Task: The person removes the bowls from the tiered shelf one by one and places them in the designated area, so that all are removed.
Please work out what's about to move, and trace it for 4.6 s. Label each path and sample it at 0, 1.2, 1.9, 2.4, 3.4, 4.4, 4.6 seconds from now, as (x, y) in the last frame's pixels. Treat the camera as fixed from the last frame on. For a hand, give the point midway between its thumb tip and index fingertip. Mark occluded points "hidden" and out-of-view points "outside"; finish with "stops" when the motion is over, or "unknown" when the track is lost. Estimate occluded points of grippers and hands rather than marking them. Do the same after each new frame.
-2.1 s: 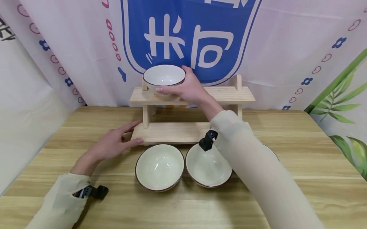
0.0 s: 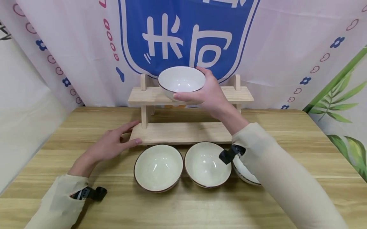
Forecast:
white floral bowl with brown rim: (182, 83) (235, 97) (259, 109) (274, 120) (291, 140) (295, 151) (295, 152)
right hand: (182, 80) (232, 95) (258, 108) (273, 120) (290, 141) (295, 151) (295, 152)

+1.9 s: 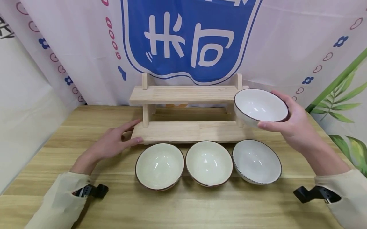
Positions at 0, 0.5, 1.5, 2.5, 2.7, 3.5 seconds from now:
white floral bowl with brown rim: (260, 108) (276, 119) (293, 140) (296, 151) (296, 151) (297, 155)
right hand: (259, 108) (275, 120) (292, 141) (297, 151) (297, 152) (298, 156)

